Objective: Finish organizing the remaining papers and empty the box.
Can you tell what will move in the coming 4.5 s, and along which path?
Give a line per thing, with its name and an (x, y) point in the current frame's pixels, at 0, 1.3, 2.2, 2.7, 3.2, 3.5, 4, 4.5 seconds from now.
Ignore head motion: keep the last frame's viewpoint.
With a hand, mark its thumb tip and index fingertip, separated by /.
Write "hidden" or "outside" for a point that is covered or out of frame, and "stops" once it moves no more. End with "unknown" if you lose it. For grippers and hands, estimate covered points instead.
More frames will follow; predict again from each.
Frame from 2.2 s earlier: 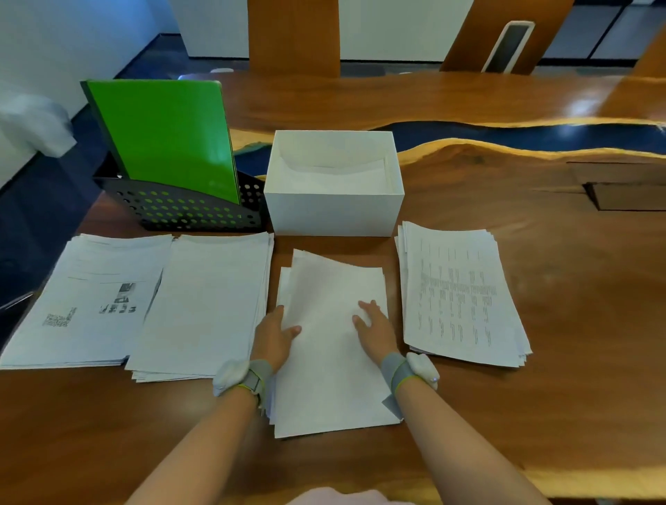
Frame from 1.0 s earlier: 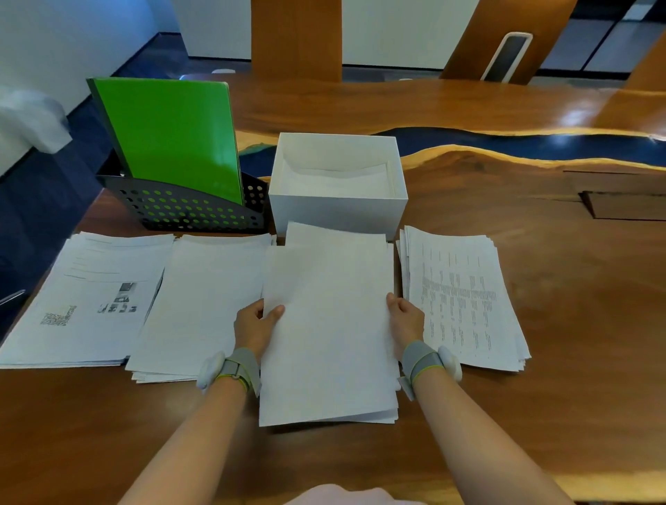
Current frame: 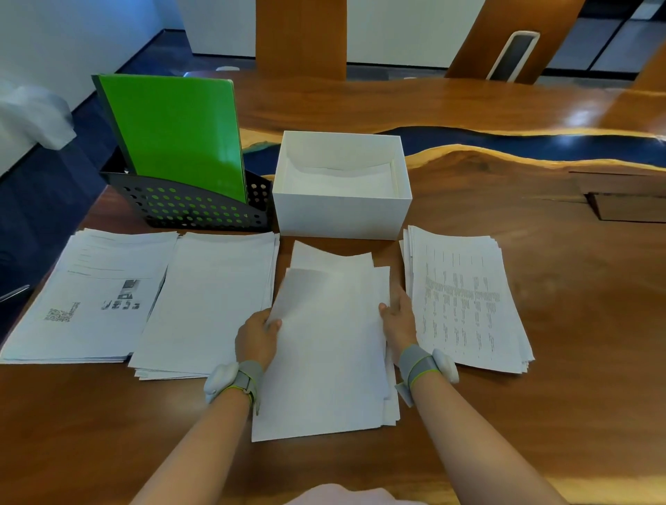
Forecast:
thin bunch of blank white sheets: (325, 347) (315, 343) (307, 345) (325, 352) (334, 303) (345, 244) (336, 245) (244, 289)
left hand: (276, 319)/(274, 310) (265, 309)/(260, 315) (259, 308)/(250, 306) (294, 317)/(287, 311) (308, 286)/(300, 278) (316, 250)/(306, 229) (292, 259)/(290, 253) (205, 286)/(197, 287)
right hand: (383, 305)/(394, 284) (381, 292)/(387, 311) (380, 298)/(371, 305) (359, 319)/(373, 288) (371, 284)/(374, 267) (369, 246)/(377, 234) (373, 262)/(373, 254) (333, 309)/(342, 291)

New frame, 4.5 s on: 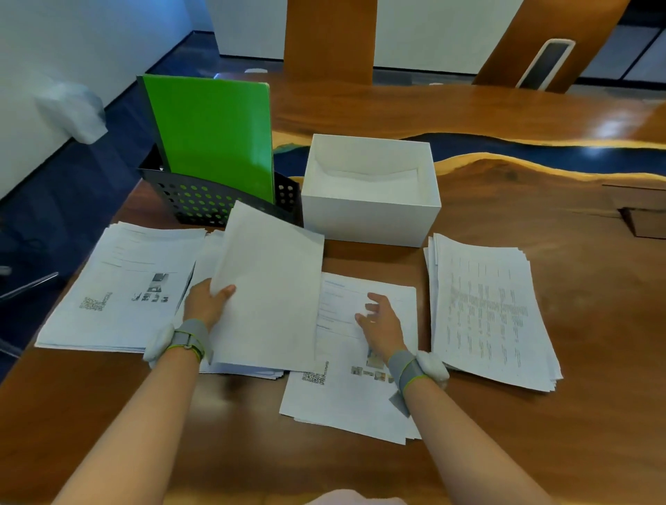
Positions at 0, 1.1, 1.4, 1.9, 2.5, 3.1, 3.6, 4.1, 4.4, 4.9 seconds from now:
bunch of sheets printed with colour photos: (356, 354) (357, 355) (363, 357) (362, 331) (359, 319) (363, 325) (364, 328) (372, 336) (373, 346) (374, 347)
left hand: (233, 284)/(224, 284) (324, 336)/(309, 311) (323, 326)/(317, 320) (302, 309)/(301, 312) (271, 297)/(274, 302) (299, 309)/(294, 307) (303, 317)/(298, 312) (321, 321)/(319, 316) (318, 327)/(313, 322) (318, 330)/(314, 326)
right hand: (357, 314)/(367, 296) (363, 342)/(376, 318) (367, 338)/(378, 319) (395, 304)/(410, 295) (413, 303)/(421, 309) (413, 303)/(410, 313) (406, 297)/(407, 299) (410, 297)/(416, 313) (418, 308)/(424, 282) (410, 309)/(413, 321)

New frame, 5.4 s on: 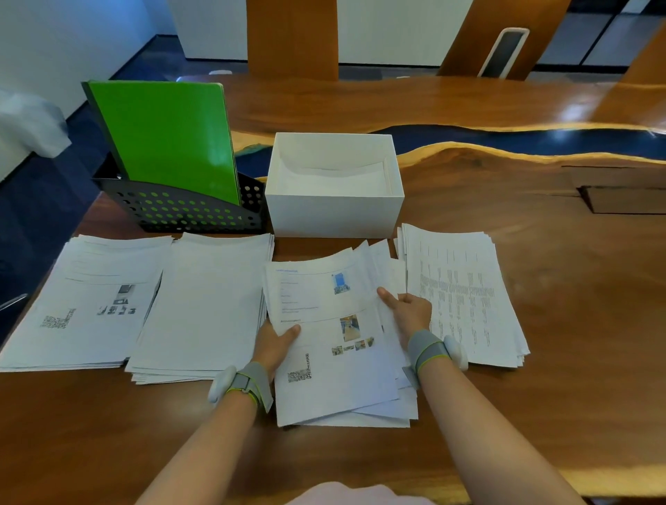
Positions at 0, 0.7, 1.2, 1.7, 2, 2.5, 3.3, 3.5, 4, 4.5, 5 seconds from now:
bunch of sheets printed with colour photos: (335, 333) (325, 329) (331, 292) (343, 247) (340, 257) (340, 262) (188, 261) (123, 277) (83, 300) stops
single sheet with photos and QR code: (330, 365) (330, 365) (330, 365) (330, 365) (330, 365) (330, 365) (330, 365) (330, 365) (330, 365) (330, 365) (340, 347)
left hand: (298, 326)/(292, 317) (284, 321)/(280, 316) (299, 297)/(293, 288) (311, 261)/(299, 239) (307, 236)/(303, 232) (307, 282)/(300, 274) (179, 321)/(177, 318) (121, 337)/(115, 338) (80, 336)/(64, 358) (257, 344)/(260, 337) (305, 345)/(303, 339)
right hand: (376, 291)/(402, 306) (374, 300)/(376, 305) (378, 289)/(379, 276) (377, 247)/(394, 230) (366, 253)/(377, 243) (373, 269)/(377, 261) (276, 291)/(291, 272) (263, 312)/(274, 297) (278, 321)/(281, 312) (312, 336)/(318, 318) (335, 333)/(350, 306)

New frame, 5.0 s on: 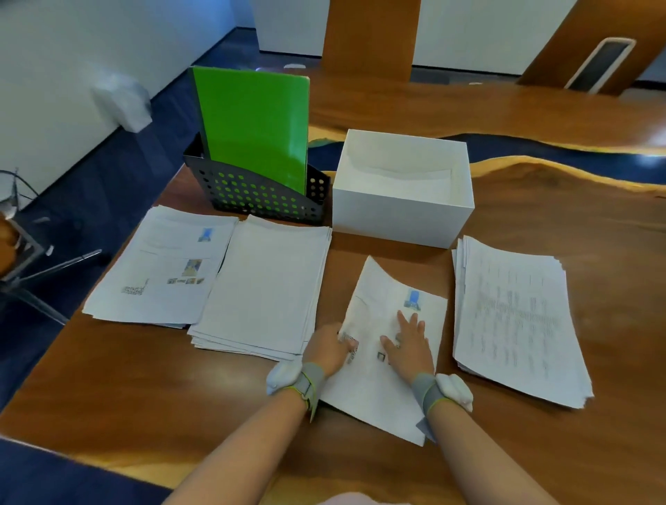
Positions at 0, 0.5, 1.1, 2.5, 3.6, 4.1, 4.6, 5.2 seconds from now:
single sheet with photos and QR code: (385, 349) (288, 277) (175, 266) hidden hidden hidden hidden hidden
stack of printed papers with QR codes: (162, 271) (162, 271) (162, 271) (178, 209) (123, 195) (144, 203) (161, 211) (186, 228)
left hand: (353, 341)/(350, 334) (252, 270)/(247, 280) (139, 265)/(124, 264) (179, 254)/(183, 240) (150, 190)/(125, 171) (156, 199)/(139, 179) (172, 214)/(163, 199) (186, 247)/(182, 239)
right hand: (382, 335)/(399, 311) (338, 288)/(356, 263) (229, 278)/(245, 257) (234, 233)/(253, 222) (200, 178)/(228, 171) (211, 203)/(238, 185) (215, 215)/(233, 203) (229, 251)/(240, 248)

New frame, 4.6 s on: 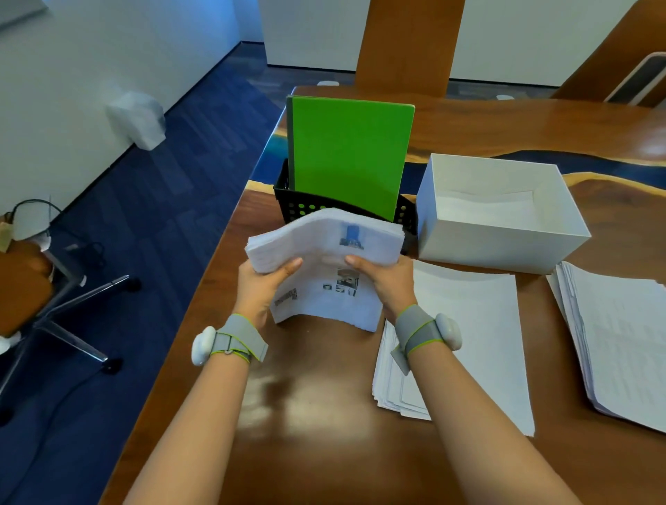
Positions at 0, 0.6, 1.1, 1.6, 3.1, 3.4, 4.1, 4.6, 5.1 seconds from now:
stack of printed papers with QR codes: (327, 268) (324, 277) (289, 317) (259, 310) (265, 312) stops
thick stack of blank white papers: (460, 344) (460, 344) (460, 344) (460, 344) (439, 347) (437, 339) (457, 274) (467, 269) (460, 273)
left hand: (300, 260)/(289, 244) (298, 291)/(291, 282) (252, 302)/(246, 300) (285, 325)/(276, 296) (413, 340)/(384, 325) (410, 343)/(401, 326) (434, 256)/(389, 228) (424, 216)/(417, 221) (406, 219)/(411, 212)
right hand: (348, 260)/(359, 244) (348, 294)/(354, 289) (329, 314)/(329, 314) (308, 316)/(312, 314) (479, 344)/(502, 347) (474, 329)/(488, 331) (507, 253)/(529, 239) (556, 210)/(547, 251) (551, 222)/(536, 223)

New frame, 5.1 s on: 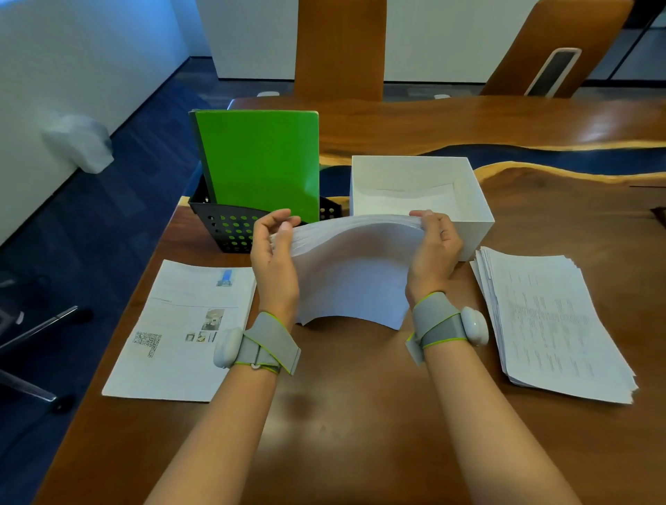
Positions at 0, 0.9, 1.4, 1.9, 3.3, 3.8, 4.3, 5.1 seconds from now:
thick stack of blank white papers: (352, 269) (351, 264) (343, 260) (345, 262) (315, 335) (314, 336) (314, 337) (325, 339)
left hand: (287, 223)/(290, 215) (331, 263)/(312, 240) (310, 240)/(293, 221) (315, 253)/(299, 230) (277, 330)/(263, 313) (330, 361)/(321, 329) (331, 365)/(322, 331) (475, 325)/(463, 310)
right hand: (426, 212)/(411, 215) (364, 256)/(379, 236) (375, 229)/(389, 214) (371, 246)/(382, 234) (352, 325)/(351, 323) (354, 325)/(365, 327) (387, 338)/(390, 341) (538, 316)/(539, 312)

